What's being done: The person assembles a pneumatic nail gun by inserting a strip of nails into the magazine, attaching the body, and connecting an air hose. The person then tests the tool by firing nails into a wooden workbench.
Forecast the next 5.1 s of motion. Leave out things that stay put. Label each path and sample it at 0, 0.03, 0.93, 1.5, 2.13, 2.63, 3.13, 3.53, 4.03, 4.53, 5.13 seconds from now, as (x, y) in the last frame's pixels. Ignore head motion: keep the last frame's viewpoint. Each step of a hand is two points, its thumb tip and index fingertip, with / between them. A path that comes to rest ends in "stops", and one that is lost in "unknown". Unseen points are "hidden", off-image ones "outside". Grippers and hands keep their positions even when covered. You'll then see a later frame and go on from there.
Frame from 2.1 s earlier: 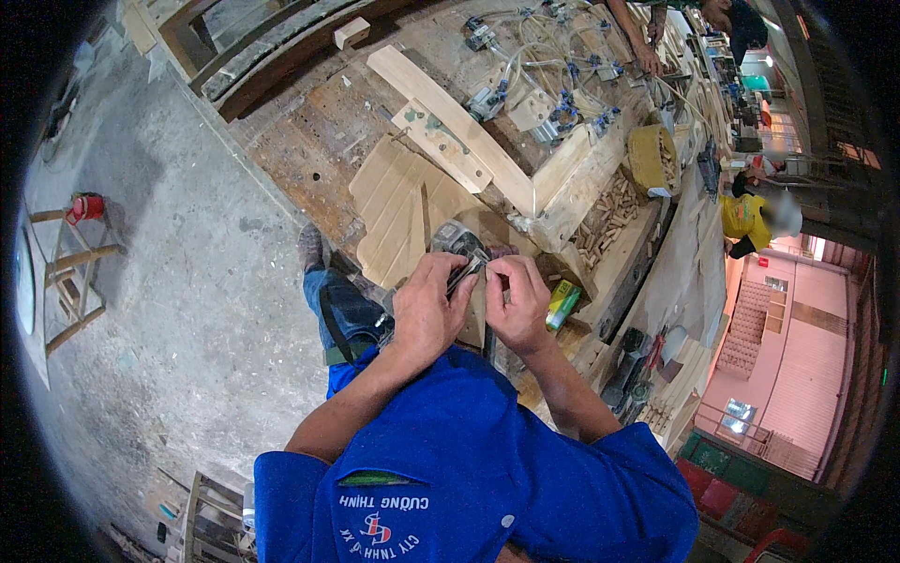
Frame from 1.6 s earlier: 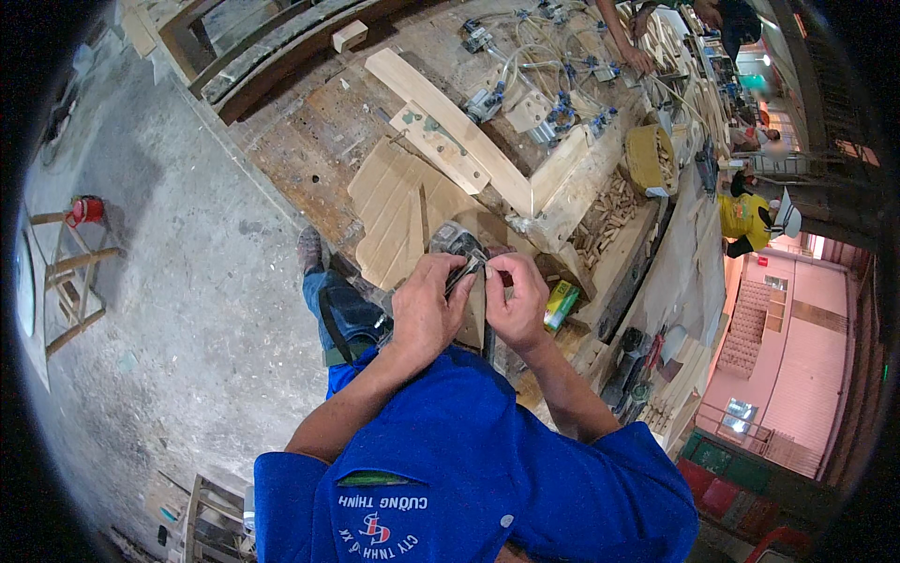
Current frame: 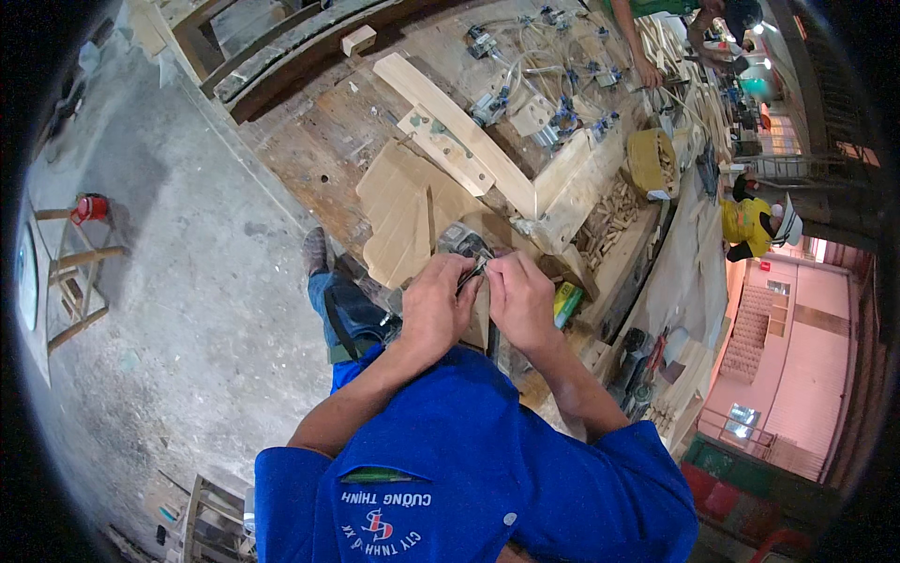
gray pneumatic nail gun: (465, 255) (465, 256) (462, 245) (453, 233) (452, 242) (452, 248) (458, 240) (460, 222) (447, 245) (435, 241) (443, 248)
red-handled pliers: (657, 355) (657, 355) (657, 355) (657, 355) (657, 355) (657, 355) (657, 355) (657, 355) (657, 355) (662, 344) (655, 335)
left hand: (474, 281)/(469, 263) (474, 282)/(469, 264) (461, 259)/(463, 226) (452, 241)/(452, 214) (449, 252)/(450, 224) (453, 262)/(451, 234) (459, 255)/(456, 224) (465, 235)/(463, 206) (464, 233)/(461, 203) (453, 227)/(445, 203) (467, 242)/(451, 252)
right hand: (493, 271)/(494, 266) (494, 272)/(494, 269) (485, 241)/(492, 227) (488, 237)/(491, 223) (478, 249)/(475, 230) (483, 257)/(489, 254) (555, 301)/(556, 299) (600, 332)/(598, 333) (633, 386)/(632, 385) (656, 361)/(658, 363) (676, 351)/(675, 353)

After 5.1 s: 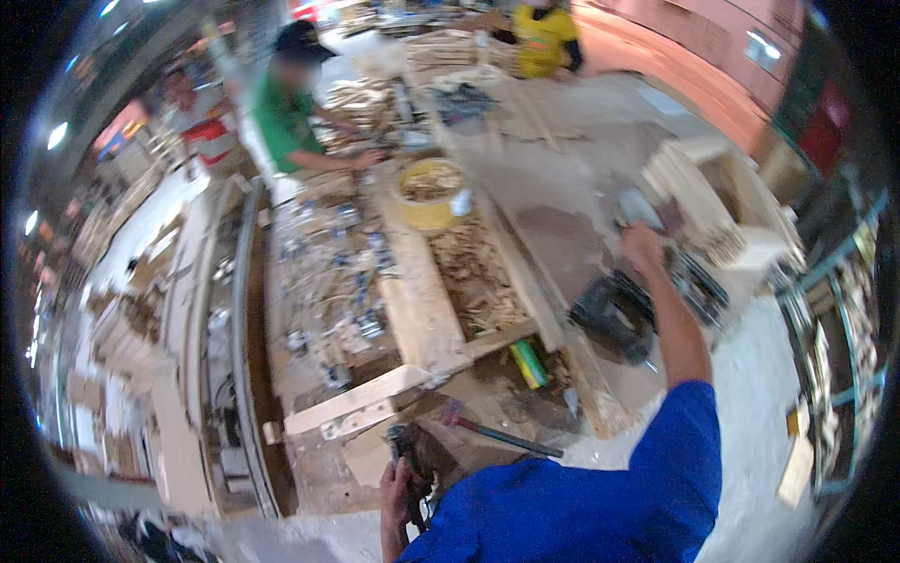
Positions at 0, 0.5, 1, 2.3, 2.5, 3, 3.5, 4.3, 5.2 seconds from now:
red-handled pliers: (627, 232) (515, 353) (466, 441) (454, 449) (454, 444) (443, 454) (450, 455) (441, 439) (430, 436)
left hand: (415, 448)/(422, 456) (402, 449)/(414, 453) (417, 454)/(412, 444) (435, 448)/(410, 425) (430, 447)/(408, 424) (422, 447)/(404, 426) (426, 446)/(410, 426) (419, 448)/(398, 427) (385, 451)/(376, 433)
right hand: (649, 216)/(653, 214) (509, 345)/(510, 351) (461, 442)/(467, 446) (444, 438)/(455, 457) (446, 431)/(455, 451) (437, 435)/(447, 456) (435, 438)/(449, 455) (441, 447)/(445, 454) (425, 450)/(437, 448)

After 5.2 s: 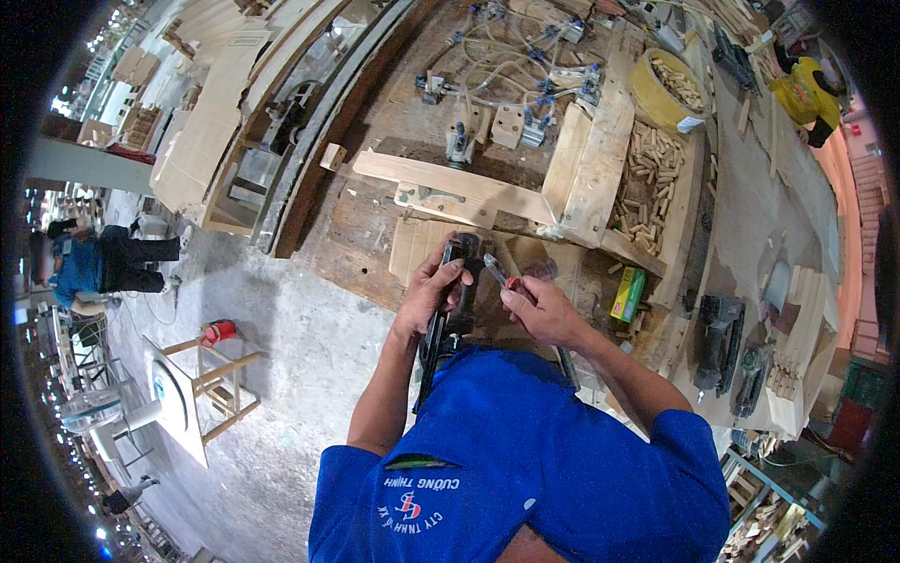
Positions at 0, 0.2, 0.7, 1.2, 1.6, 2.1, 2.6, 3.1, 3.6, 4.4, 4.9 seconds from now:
gray pneumatic nail gun: (451, 289) (448, 285) (443, 294) (425, 277) (425, 280) (422, 284) (477, 265) (518, 259) (506, 253) (519, 270) (519, 270)
red-handled pliers: (508, 281) (506, 279) (488, 263) (445, 247) (440, 251) (496, 270) (541, 299) (536, 324) (548, 338) (547, 360) (568, 391)
left hand: (458, 264)/(455, 236) (436, 251)/(449, 243) (407, 278)/(430, 282) (420, 277)/(432, 276) (426, 280)/(440, 275) (401, 263)/(413, 253) (477, 277)/(474, 240) (497, 267)/(520, 241) (483, 270)/(483, 241) (580, 300)/(577, 291) (593, 302)/(592, 295)
right hand: (504, 295)/(509, 299) (502, 293)/(507, 295) (473, 282)/(476, 272) (422, 272)/(426, 254) (422, 275)/(423, 260) (485, 288)/(490, 276) (522, 315)/(525, 306) (526, 333)/(524, 333) (539, 344)/(542, 341) (540, 370)/(543, 363) (562, 395)/(556, 395)

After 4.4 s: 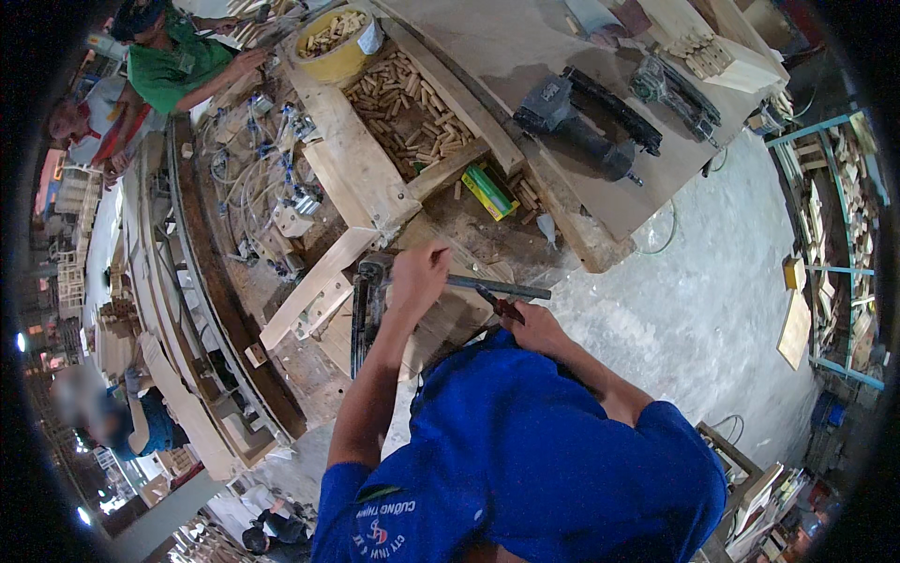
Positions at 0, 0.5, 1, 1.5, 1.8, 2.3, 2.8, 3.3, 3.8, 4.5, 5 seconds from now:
red-handled pliers: (501, 305) (543, 305) (481, 256) (472, 271) (469, 272) (435, 286) (347, 275) (334, 285) (328, 299) (352, 256) (358, 251)
small strip of nails: hidden hidden (339, 302) (348, 292) (347, 292) (355, 288) (355, 285) (349, 293) (355, 301) (355, 285) (358, 276)
left hand: (448, 253)/(442, 248) (479, 229)/(474, 224) (342, 306)/(336, 299) (350, 292)/(349, 287) (349, 291)/(346, 285) (355, 289)/(351, 284) (361, 284)/(355, 280) (360, 287)/(353, 284) (362, 288)/(357, 288) (361, 281)/(357, 279) (363, 292)/(357, 285)
right hand: (501, 320)/(504, 309) (541, 315)/(542, 316) (484, 270)/(485, 266) (473, 286)/(472, 281) (471, 287)/(470, 280) (444, 303)/(440, 286) (373, 284)/(342, 269) (365, 290)/(331, 285) (360, 297)/(324, 296) (363, 268)/(342, 242) (369, 272)/(350, 248)

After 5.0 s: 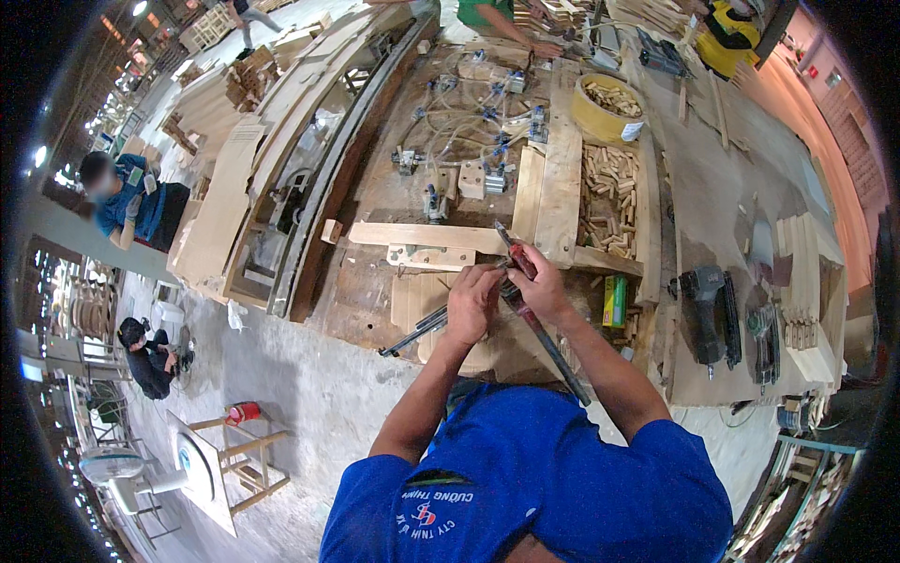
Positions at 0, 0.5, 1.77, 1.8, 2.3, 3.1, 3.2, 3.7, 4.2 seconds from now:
gray pneumatic nail gun: (439, 318) (439, 318) (439, 318) (439, 318) (494, 307) (492, 300) (492, 298) (474, 284) (455, 284)
red-handled pliers: (516, 252) (521, 262) (532, 330) (531, 330) (544, 344) (541, 328) (546, 327) (540, 323) (568, 309)
small strip of nails: (502, 267) (496, 266) (469, 298) (470, 299) (492, 310) (485, 295) (483, 291) hidden hidden
left hand: (496, 281)/(499, 273) (494, 270)/(495, 266) (475, 302)/(466, 296) (475, 302)/(466, 296) (493, 314)/(485, 309) (486, 307)/(480, 298) (484, 303)/(476, 296) (457, 274)/(447, 266) (430, 251)/(425, 251)
right hand: (509, 273)/(511, 244) (512, 280)/(515, 255) (527, 352)/(524, 353) (527, 353)/(524, 352) (537, 374)/(534, 360) (536, 339)/(538, 353) (539, 339)/(543, 351) (535, 333)/(539, 341) (563, 317)/(575, 322)

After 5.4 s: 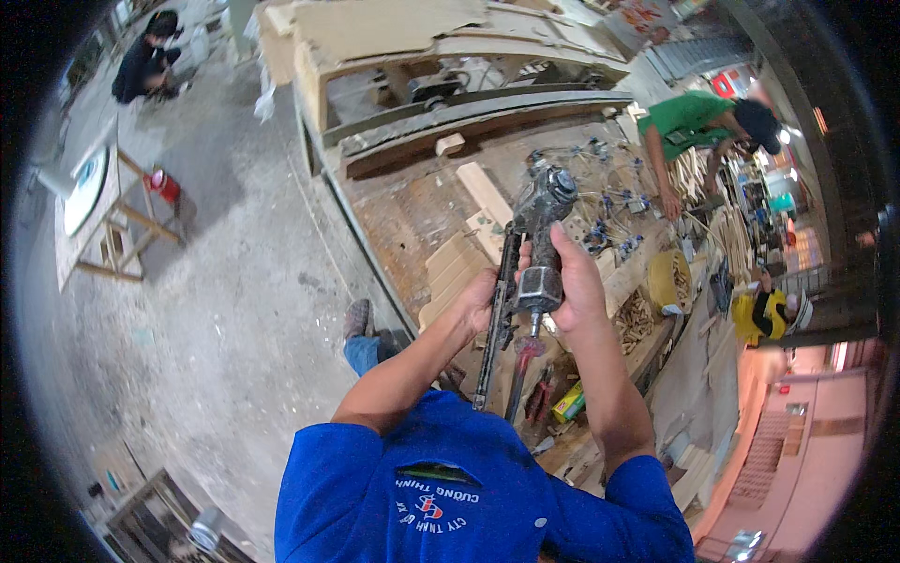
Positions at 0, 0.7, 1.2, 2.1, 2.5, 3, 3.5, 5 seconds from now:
gray pneumatic nail gun: (532, 260) (506, 276) (510, 273) (508, 275) (524, 296) (541, 289) (471, 296) (350, 343)
left hand: (513, 262)/(531, 253) (496, 282)/(506, 274) (503, 278)/(510, 273) (509, 283)/(516, 279) (503, 291)/(516, 292) (509, 282)/(520, 293) (463, 305)/(477, 303) (356, 340)/(363, 335)
right hand: (560, 225)/(537, 237) (523, 235)/(501, 247) (527, 238)/(505, 253) (522, 254)/(501, 262) (546, 279)/(530, 279) (570, 274)/(552, 278) (477, 268)/(461, 274) (339, 344)/(330, 341)

